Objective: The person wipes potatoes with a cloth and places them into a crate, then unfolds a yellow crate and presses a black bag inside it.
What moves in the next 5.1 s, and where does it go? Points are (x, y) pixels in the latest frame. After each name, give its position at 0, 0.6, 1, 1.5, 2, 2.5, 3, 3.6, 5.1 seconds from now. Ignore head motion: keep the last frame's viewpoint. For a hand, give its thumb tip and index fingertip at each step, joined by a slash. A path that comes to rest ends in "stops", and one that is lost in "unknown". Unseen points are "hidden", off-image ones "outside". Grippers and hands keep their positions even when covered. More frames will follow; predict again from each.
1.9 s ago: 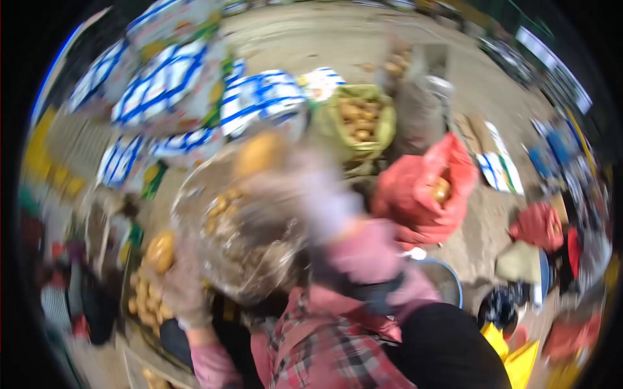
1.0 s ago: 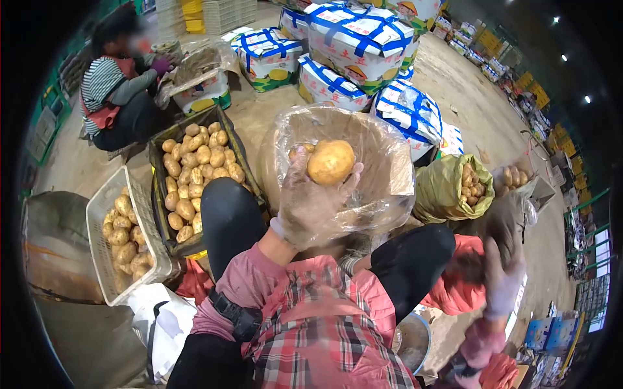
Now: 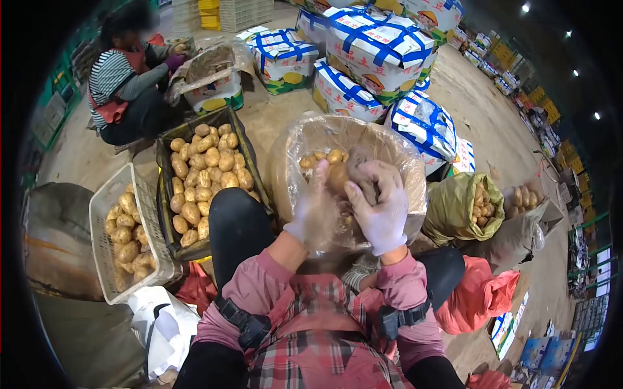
large yellow potato: (338, 178) (341, 187) (190, 196) (187, 166) (172, 151) (173, 141) hidden hidden hidden
brown wiping cloth: (362, 173) (361, 159) (388, 142) (340, 148) (347, 143) (330, 147) (402, 221) (365, 213) hidden
left hand: (320, 160)/(351, 162) (327, 178)/(336, 161) (178, 190)/(187, 181) (193, 166)/(182, 161) (171, 159)/(167, 150) (180, 199)/(173, 192) (147, 337)/(144, 326) (164, 375)/(158, 369) (212, 263)/(200, 234)
right hand: (356, 185)/(367, 166) (360, 165)/(357, 154) (385, 129)/(380, 121) (340, 127)/(340, 119) (342, 140)/(349, 140) (342, 146)/(336, 118) (425, 196)/(418, 180) (372, 195)/(369, 193) (258, 200)/(264, 199)

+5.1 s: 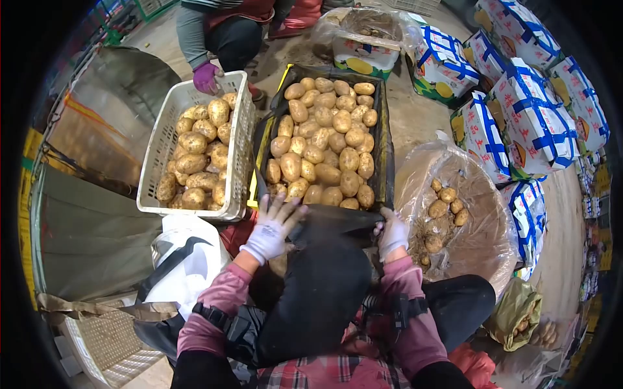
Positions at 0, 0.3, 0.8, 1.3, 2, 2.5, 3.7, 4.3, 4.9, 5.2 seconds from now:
lined yellow crate of potatoes: (323, 146) (323, 146) (323, 146) (321, 139) (321, 138) (324, 139) (294, 75) stops
black crate liner: (325, 151) (322, 144) (321, 141) (320, 139) (318, 137) (322, 137) (289, 66) stops
left hand: (294, 240)/(302, 208) (290, 194)/(291, 185) (308, 188)/(313, 187) (308, 192)/(314, 189) (328, 213)/(329, 203) (318, 212)/(318, 205) (254, 241)/(252, 229) (232, 273)/(224, 254) (161, 361)/(148, 363) outside
right hand: (382, 208)/(389, 211) (384, 186)/(389, 189) (349, 186)/(346, 183) (313, 196)/(325, 187) (314, 208)/(323, 208) (314, 202)/(322, 208) (337, 158)/(349, 162) (373, 202)/(373, 194) (350, 191)/(356, 188) (291, 197)/(302, 198)

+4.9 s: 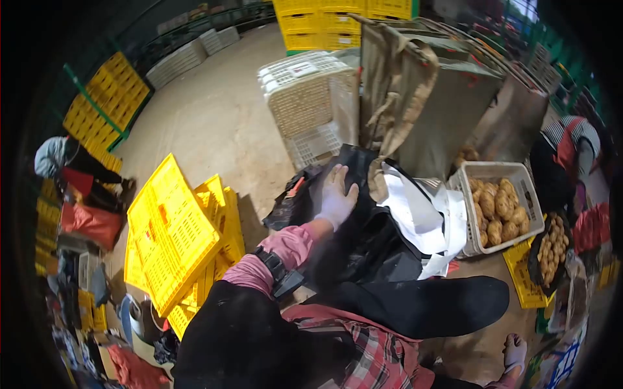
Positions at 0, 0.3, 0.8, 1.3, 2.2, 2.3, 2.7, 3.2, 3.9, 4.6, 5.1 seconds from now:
folding yellow crate: (170, 233) (170, 233) (159, 231) (202, 248) (265, 161) (306, 138) hidden (543, 382) (491, 324) (486, 312) (492, 311)
left hand: (355, 187)/(344, 168) (226, 189)/(203, 181) (221, 228)/(207, 216) (187, 227)/(168, 227) (218, 185)/(188, 157) (231, 188)/(191, 141) unknown
right hand: (509, 335)/(508, 338) (505, 300)/(503, 307) (531, 271)/(531, 263) (384, 253)/(384, 237) (385, 290)/(418, 241) (372, 288)/(424, 237) (558, 369)/(572, 350) outside (485, 351)/(485, 352) (474, 310)/(483, 320) (504, 338)/(509, 333)

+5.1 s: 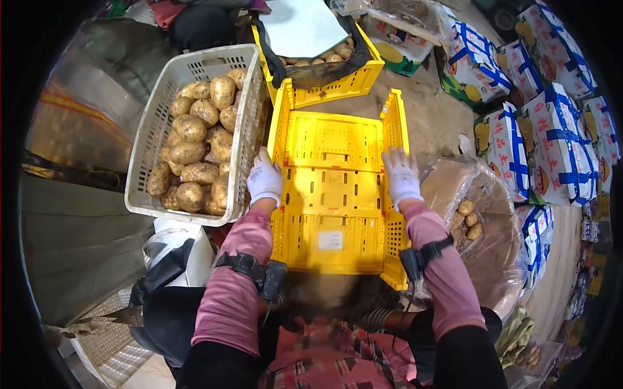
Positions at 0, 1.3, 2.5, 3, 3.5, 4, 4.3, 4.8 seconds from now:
folding yellow crate: (336, 193) (330, 180) (348, 181) (340, 188) stops
black bag: (177, 348) (177, 348) (177, 348) (177, 348) (187, 348) outside outside outside
left hand: (275, 163)/(263, 150) (273, 170)/(263, 156) (274, 194)/(253, 185) outside/(83, 370) (181, 354)/(172, 352) outside outside (138, 339)/(137, 333)
right hand: (393, 168)/(390, 154) (344, 89)/(351, 81) (347, 294)/(350, 281) (351, 289)/(354, 273) (349, 298)/(348, 285) outside outside outside

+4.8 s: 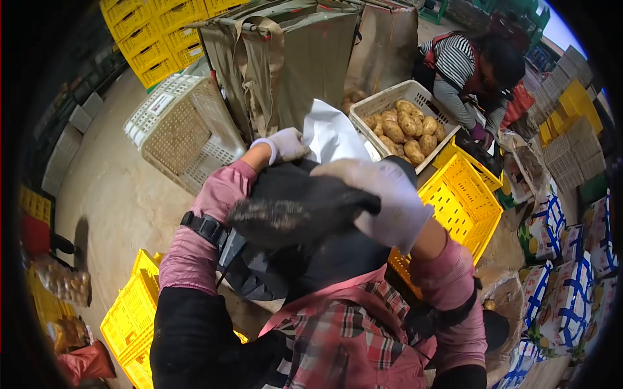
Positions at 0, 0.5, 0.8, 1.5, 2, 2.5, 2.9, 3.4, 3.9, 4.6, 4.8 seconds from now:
folding yellow crate: (453, 216) (453, 216) (453, 216) (453, 216) (453, 216) (453, 216) (453, 216) (473, 220) (470, 212) (464, 214) (456, 219)
black bag: (302, 206) (367, 60) (404, 83) (455, 222) (467, 282) (502, 285) (491, 268) (429, 238) (434, 231) stops
left hand: (306, 151)/(300, 151) (291, 142)/(290, 143) (291, 141)/(290, 143) (357, 175)/(362, 138) (484, 179)/(485, 180) (494, 224)/(492, 215) (488, 243)/(486, 246) (419, 203)/(423, 196) (418, 202)/(422, 195) (420, 204)/(421, 196) (423, 204)/(423, 196)
right hand: (346, 204)/(322, 174) (434, 39)/(437, 25) (510, 34)/(519, 36) (581, 242)/(576, 235) (555, 269)/(548, 266) (540, 262)/(538, 255) (517, 245)/(515, 237) (488, 231)/(495, 234) (496, 207)/(501, 208) (492, 206)/(496, 210) (475, 220)/(475, 225)

